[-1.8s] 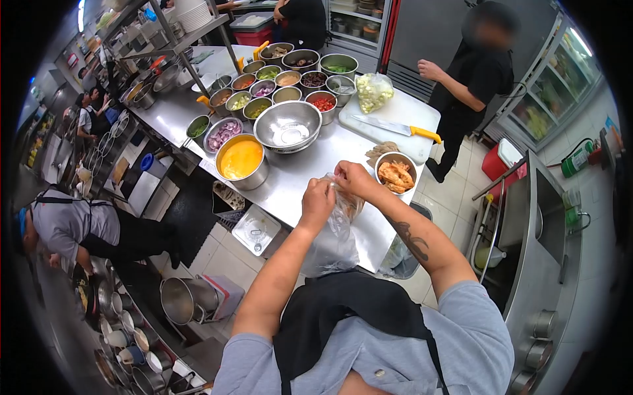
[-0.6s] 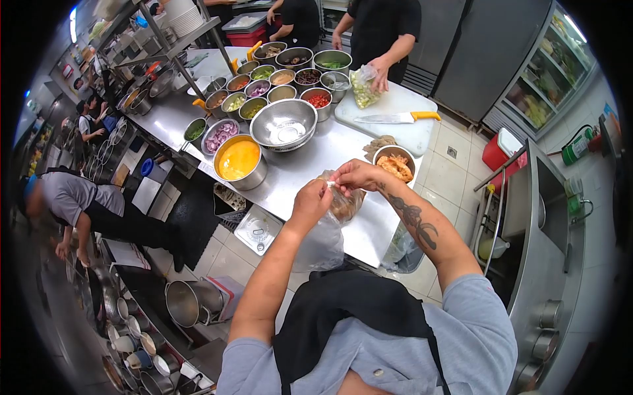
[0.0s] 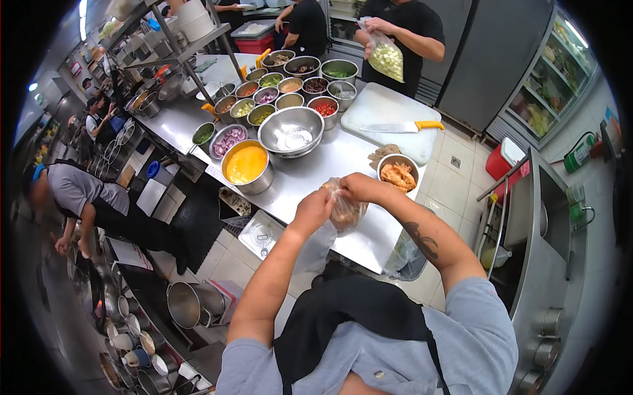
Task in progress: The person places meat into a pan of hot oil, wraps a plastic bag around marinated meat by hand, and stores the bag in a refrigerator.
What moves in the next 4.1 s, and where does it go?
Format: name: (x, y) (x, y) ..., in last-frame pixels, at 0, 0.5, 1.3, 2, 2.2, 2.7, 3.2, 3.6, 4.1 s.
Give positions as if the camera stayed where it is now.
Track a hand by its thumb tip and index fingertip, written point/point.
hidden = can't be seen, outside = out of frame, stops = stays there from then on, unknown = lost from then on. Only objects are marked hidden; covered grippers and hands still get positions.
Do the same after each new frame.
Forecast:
knotted bag of marinated meat: (345, 209) (342, 207) (332, 214) stops
clear plastic bag: (315, 247) (310, 245) (299, 211) (287, 189) (285, 206) (283, 198) (283, 203) (284, 212) (286, 216)
left hand: (333, 200)/(327, 201) (331, 204)/(330, 201) (262, 154)/(270, 155) (260, 190)/(257, 186) (260, 188)/(258, 182) (250, 197)/(251, 187) (239, 217)/(241, 207) (266, 226)/(266, 217) (255, 214)/(257, 204)
right hand: (339, 195)/(346, 191) (348, 185)/(353, 185) (316, 202)/(319, 200) (313, 170)/(323, 161) (307, 198)/(312, 175) (312, 186)/(309, 183) (316, 175)/(309, 174) (316, 204)/(305, 199) (318, 214)/(303, 205)

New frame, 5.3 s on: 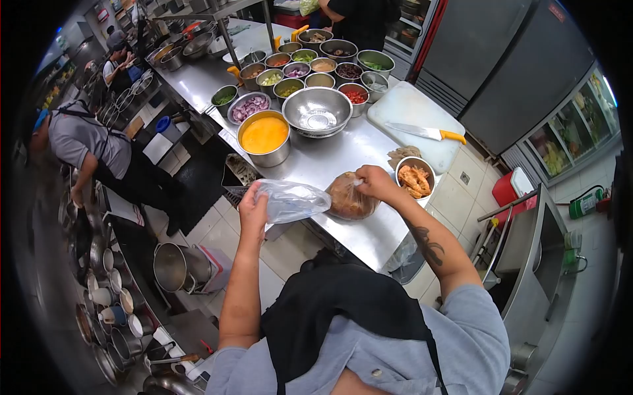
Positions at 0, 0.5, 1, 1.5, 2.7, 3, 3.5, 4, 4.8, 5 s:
knotted bag of marinated meat: (350, 197) (390, 168) (363, 169) (348, 204) (347, 211) (352, 206) (354, 201) (359, 199) (367, 187) (368, 182)
clear plastic bag: (292, 201) (335, 202) (362, 218) (326, 224) (320, 217) (321, 213) (331, 212) (327, 196) (336, 181) (333, 181)
left hand: (266, 194)/(261, 183) (307, 187)/(309, 177) (334, 187)/(340, 184) (313, 183)/(316, 184) (338, 181)/(338, 181) (341, 181)/(343, 179) (333, 202)/(332, 202) (334, 200)/(334, 201) (337, 209)/(336, 209) (333, 204)/(332, 203)
right hand: (359, 186)/(361, 180) (415, 154)/(416, 158) (405, 153)/(404, 153) (373, 203)/(377, 205) (358, 226)/(356, 219) (367, 209)/(369, 206) (366, 188)/(367, 194) (375, 180)/(373, 184) (393, 167)/(386, 165) (397, 163)/(389, 160)

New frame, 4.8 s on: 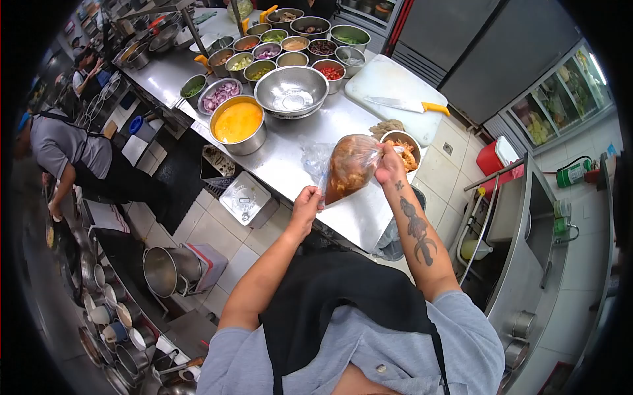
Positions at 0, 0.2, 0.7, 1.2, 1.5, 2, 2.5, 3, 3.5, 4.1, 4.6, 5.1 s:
knotted bag of marinated meat: (351, 166) (352, 161) (347, 152) (344, 147) (349, 158) (356, 177) (351, 179) (347, 175) (343, 174) (349, 174) (354, 176) (348, 176)
clear plastic bag: (318, 163) (315, 163) (322, 171) (337, 178) (329, 173) (331, 155) (332, 154) (330, 154) stops
left hand: (321, 192)/(320, 192) (316, 187)/(316, 186) (311, 180)/(313, 180) (334, 192)/(332, 191) (319, 175)/(320, 179) (331, 173)/(333, 172) (325, 173)/(320, 175) (325, 178)/(319, 172) (321, 171)/(318, 168) (322, 167)/(320, 165) (330, 157)/(330, 158) (325, 163)/(323, 164)
right hand: (377, 143)/(369, 142) (380, 139)/(372, 136) (382, 140)/(373, 134) (378, 142)/(374, 140) (379, 154)/(373, 151) (372, 182)/(383, 163) (362, 185)/(360, 168) (348, 176)/(350, 167) (343, 173)/(339, 166) (341, 180)/(337, 171) (351, 183)/(354, 157) (366, 195)/(367, 182)

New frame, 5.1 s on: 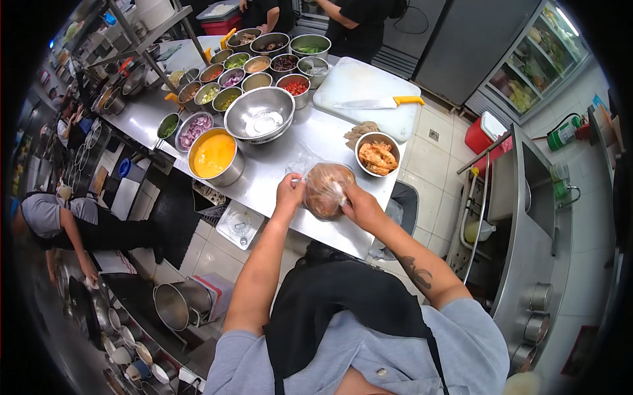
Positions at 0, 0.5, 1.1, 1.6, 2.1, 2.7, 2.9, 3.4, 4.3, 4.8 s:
knotted bag of marinated meat: (325, 191) (317, 174) (322, 182) (320, 182) (314, 185) (316, 187) (317, 184) (322, 187) stops
clear plastic bag: (304, 167) (294, 173) (329, 199) (322, 193) (307, 181) (309, 185) (314, 186) (322, 192) stops
left hand: (302, 181)/(301, 181) (293, 178)/(294, 181) (318, 181)/(309, 166) (306, 154)/(307, 158) (277, 166)/(277, 169) (290, 181)/(292, 183) (288, 177)/(292, 178) (292, 180)/(292, 182) (299, 173)/(296, 174) (299, 181)/(295, 184)
right hand: (346, 206)/(346, 193) (328, 155)/(331, 153) (331, 163)/(329, 161) (347, 181)/(348, 185) (340, 181)/(343, 190) (341, 184)/(341, 190) (347, 177)/(346, 181) (361, 175)/(360, 179) (349, 166)/(351, 166) (342, 174)/(348, 160)

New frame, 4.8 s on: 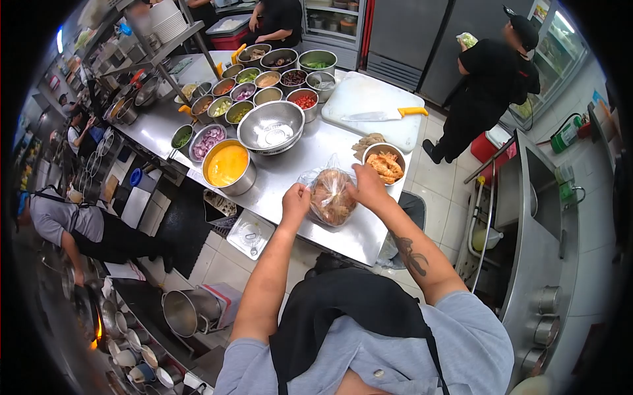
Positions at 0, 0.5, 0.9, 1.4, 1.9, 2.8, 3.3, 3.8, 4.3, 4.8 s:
knotted bag of marinated meat: (332, 196) (335, 186) (338, 183) (333, 190) (337, 198) (331, 187) (335, 179) (331, 181) (335, 199) (336, 196)
clear plastic bag: (330, 199) (334, 189) (340, 185) (335, 191) (338, 197) (338, 189) (337, 180) (333, 181) (335, 197) (340, 187)
left hand: (309, 190)/(306, 192) (305, 174)/(307, 180) (306, 173)/(306, 179) (298, 177)/(297, 181) (321, 184)/(320, 189) (325, 208)/(334, 207) (342, 204)/(346, 207) (343, 205)/(347, 214) (317, 177)/(305, 175) (311, 159)/(312, 163)
right hand: (350, 182)/(355, 169) (363, 167)/(368, 177) (372, 160)/(375, 172) (368, 169)/(375, 178) (351, 192)/(351, 179) (341, 170)/(347, 169) (344, 159)/(348, 157) (336, 164)/(335, 158) (354, 190)/(364, 175) (374, 182)/(374, 188)

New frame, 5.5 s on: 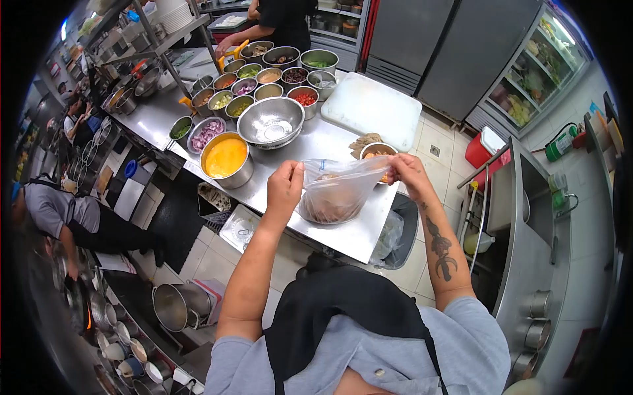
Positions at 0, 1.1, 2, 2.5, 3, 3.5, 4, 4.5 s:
left hand: (302, 168)/(302, 173) (332, 198)/(321, 179) (308, 167)/(313, 170) (313, 167)/(319, 167) (320, 177)/(317, 167) (317, 172)/(316, 176) (324, 165)/(325, 168) (325, 167)/(326, 171)
right hand: (389, 159)/(388, 165) (347, 187)/(347, 182) (362, 152)/(356, 155) (335, 170)/(333, 175) (342, 179)/(344, 175) (347, 165)/(342, 160) (327, 169)/(332, 172) (335, 179)/(335, 176)

